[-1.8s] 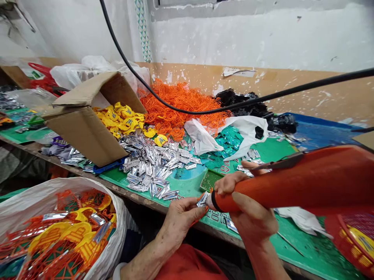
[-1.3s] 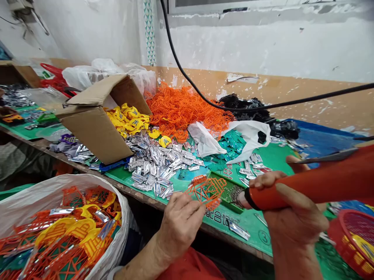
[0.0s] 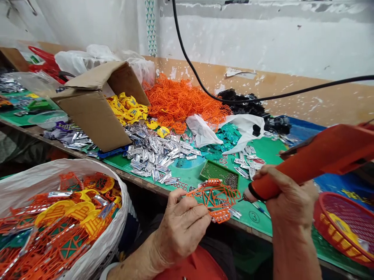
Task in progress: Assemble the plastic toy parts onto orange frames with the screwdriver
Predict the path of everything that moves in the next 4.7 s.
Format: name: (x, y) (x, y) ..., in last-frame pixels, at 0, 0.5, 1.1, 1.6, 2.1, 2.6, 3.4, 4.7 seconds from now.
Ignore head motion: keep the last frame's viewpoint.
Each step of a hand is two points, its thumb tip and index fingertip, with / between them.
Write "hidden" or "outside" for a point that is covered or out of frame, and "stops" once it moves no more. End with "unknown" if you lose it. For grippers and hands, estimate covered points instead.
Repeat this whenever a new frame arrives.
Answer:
orange electric screwdriver: (313, 161) (308, 156) (298, 118) stops
orange toy car frame with teal roof: (212, 199) (214, 199) (201, 192) (203, 200) (176, 198) (159, 184) (175, 180) (197, 189)
yellow toy car hood: (163, 132) (163, 132) (163, 132) (163, 132) (163, 132) (159, 130) (192, 160) (216, 197)
left hand: (207, 217)/(214, 221) (203, 213)/(210, 217) (190, 188)/(189, 180) (197, 194)/(202, 189) (175, 185)/(178, 181) (155, 172)/(158, 169) (179, 183)/(181, 166) (201, 212)/(216, 189)
right hand: (267, 166)/(280, 163) (262, 163)/(273, 160) (271, 162)/(300, 154) (213, 181)/(207, 182) (182, 161)/(180, 167) (158, 133)/(161, 128) (188, 168)/(189, 149) (204, 217)/(215, 183)

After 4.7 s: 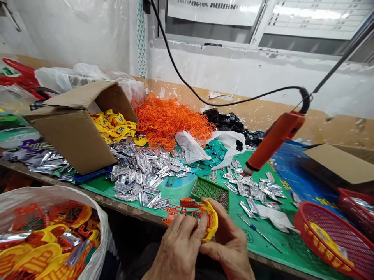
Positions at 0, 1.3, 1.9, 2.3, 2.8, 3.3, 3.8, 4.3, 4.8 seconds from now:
orange electric screwdriver: (273, 142) (273, 142) (278, 133) (254, 142) (233, 149) (229, 153) (229, 153) (230, 154) (237, 153)
orange toy car frame with teal roof: (190, 213) (187, 268) (192, 256) (193, 243) (194, 244) (192, 249) (191, 247) (189, 245) (191, 242)
yellow toy car hood: (209, 221) (189, 226) (196, 227) (195, 216) (196, 216) (195, 222) (192, 222) (193, 216) (192, 210)
left hand: (195, 240)/(209, 213) (197, 229)/(199, 239) (197, 229)/(200, 235) (198, 221)/(201, 227) (198, 219)/(202, 225) (197, 225)/(204, 229) (194, 224)/(200, 226) (194, 218)/(198, 221) (195, 213)/(197, 216)
right hand: (199, 247)/(207, 203) (189, 229)/(183, 215) (269, 140)/(285, 131) (237, 151)/(244, 141) (216, 159)/(220, 156) (211, 160)/(216, 157) (211, 161)/(214, 157) (211, 161)/(214, 159) (217, 159)/(221, 155)

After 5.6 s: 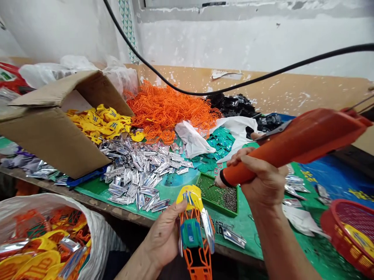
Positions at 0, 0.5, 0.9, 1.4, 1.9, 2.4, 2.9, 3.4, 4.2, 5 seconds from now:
orange electric screwdriver: (289, 145) (321, 145) (329, 148) (358, 143) (341, 170) (316, 178) (306, 182) (309, 187) (308, 187) (334, 170)
orange toy car frame with teal roof: (193, 237) (204, 226) (205, 226) (211, 216) (212, 244) (211, 246) (210, 246) (209, 249) (207, 250) (199, 252)
yellow toy car hood: (189, 198) (199, 188) (200, 189) (206, 186) (211, 205) (208, 206) (207, 206) (208, 210) (206, 210) (198, 212)
left hand: (191, 199)/(197, 200) (201, 192)/(210, 189) (203, 193)/(211, 191) (209, 188)/(211, 188) (220, 209)/(218, 213) (216, 210)/(215, 211) (217, 210)/(214, 212) (217, 212)/(214, 217) (218, 213)/(214, 218) (206, 217)/(206, 222)
right hand: (242, 155)/(253, 138) (257, 158)/(266, 135) (260, 161)/(270, 139) (277, 152)/(294, 130) (272, 175)/(295, 144) (255, 184)/(274, 153) (249, 187)/(265, 155) (245, 191)/(262, 160) (242, 192)/(258, 163) (259, 178)/(274, 161)

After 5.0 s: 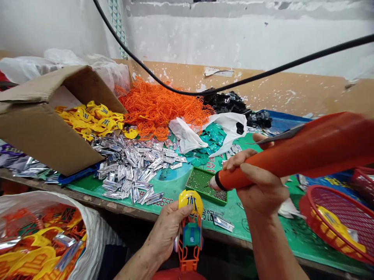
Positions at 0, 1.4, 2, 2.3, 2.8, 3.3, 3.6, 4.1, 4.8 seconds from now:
orange electric screwdriver: (298, 153) (244, 148) (257, 163) (255, 168) (255, 170) (254, 172) (255, 172) (256, 174) (259, 180)
left hand: (197, 205)/(198, 210) (191, 198)/(193, 204) (192, 201)/(198, 203) (192, 201)/(199, 201) (192, 201)/(199, 202) (192, 200)/(200, 203) (192, 202)/(202, 205) (190, 202)/(200, 203) (191, 200)/(193, 207)
right hand: (241, 165)/(253, 149) (215, 155)/(222, 151) (237, 171)/(243, 141) (243, 175)/(246, 143) (250, 178)/(248, 144) (258, 182)/(249, 146) (258, 184)/(250, 145) (264, 186)/(253, 148) (252, 189)/(249, 154)

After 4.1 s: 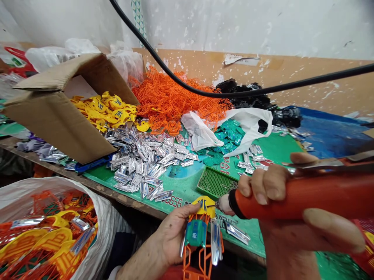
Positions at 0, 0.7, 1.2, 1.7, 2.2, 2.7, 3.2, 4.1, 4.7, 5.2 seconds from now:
orange electric screwdriver: (307, 196) (313, 206) (322, 214) (338, 218) (297, 158) (274, 155) (277, 158) (307, 200) (304, 203) (306, 207)
orange toy car frame with teal roof: (198, 238) (202, 244) (203, 245) (200, 244) (196, 239) (195, 239) (199, 236) (206, 241) stops
yellow toy car hood: (203, 205) (198, 202) (198, 205) (198, 205) (196, 202) (197, 202) (199, 200) (211, 209) stops
left hand: (200, 206)/(212, 208) (204, 205)/(204, 212) (208, 207)/(204, 216) (207, 208)/(206, 216) (203, 205)/(203, 211) (202, 204)/(203, 211) (200, 203)/(200, 209) (204, 204)/(210, 207) stops
right hand: (321, 216)/(302, 157) (302, 218)/(297, 166) (257, 211)/(274, 177) (268, 215)/(280, 176) (247, 163)/(263, 141) (236, 160)/(250, 143) (239, 162)/(252, 145) (273, 206)/(285, 159) (279, 213)/(286, 165) (275, 216)/(287, 167)

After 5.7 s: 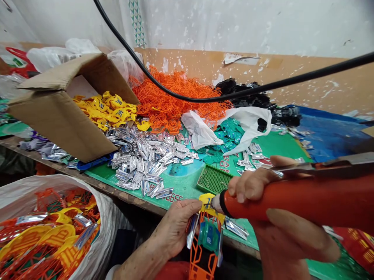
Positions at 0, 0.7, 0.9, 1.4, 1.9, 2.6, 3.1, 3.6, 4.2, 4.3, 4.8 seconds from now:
orange electric screwdriver: (301, 198) (316, 200) (319, 202) (344, 211) outside (327, 145) (360, 118) stops
orange toy car frame with teal roof: (206, 240) (204, 242) (202, 241) (198, 244) (202, 254) (197, 261) (194, 252) (193, 253) (194, 252) (194, 253) (191, 246)
yellow toy car hood: (210, 205) (205, 203) (203, 203) (204, 206) (209, 215) (213, 226) (207, 215) (205, 216) (209, 218) (209, 218) (205, 214)
left hand: (206, 204)/(210, 211) (207, 204)/(204, 218) (206, 204)/(203, 218) (202, 207)/(202, 215) (205, 217)/(207, 219) (204, 222)/(198, 224) (197, 212)/(191, 216) (197, 211)/(192, 207) (198, 223)/(193, 200) (199, 223)/(195, 202) (199, 220)/(198, 205)
right hand: (268, 201)/(276, 160) (243, 205)/(257, 170) (240, 205)/(256, 172) (236, 208)/(257, 178) (294, 207)/(322, 172) (279, 157)/(294, 148) (218, 199)/(213, 188) (209, 200)/(204, 193) (209, 217)/(204, 205) (208, 219)/(205, 210) (201, 214)/(206, 213)

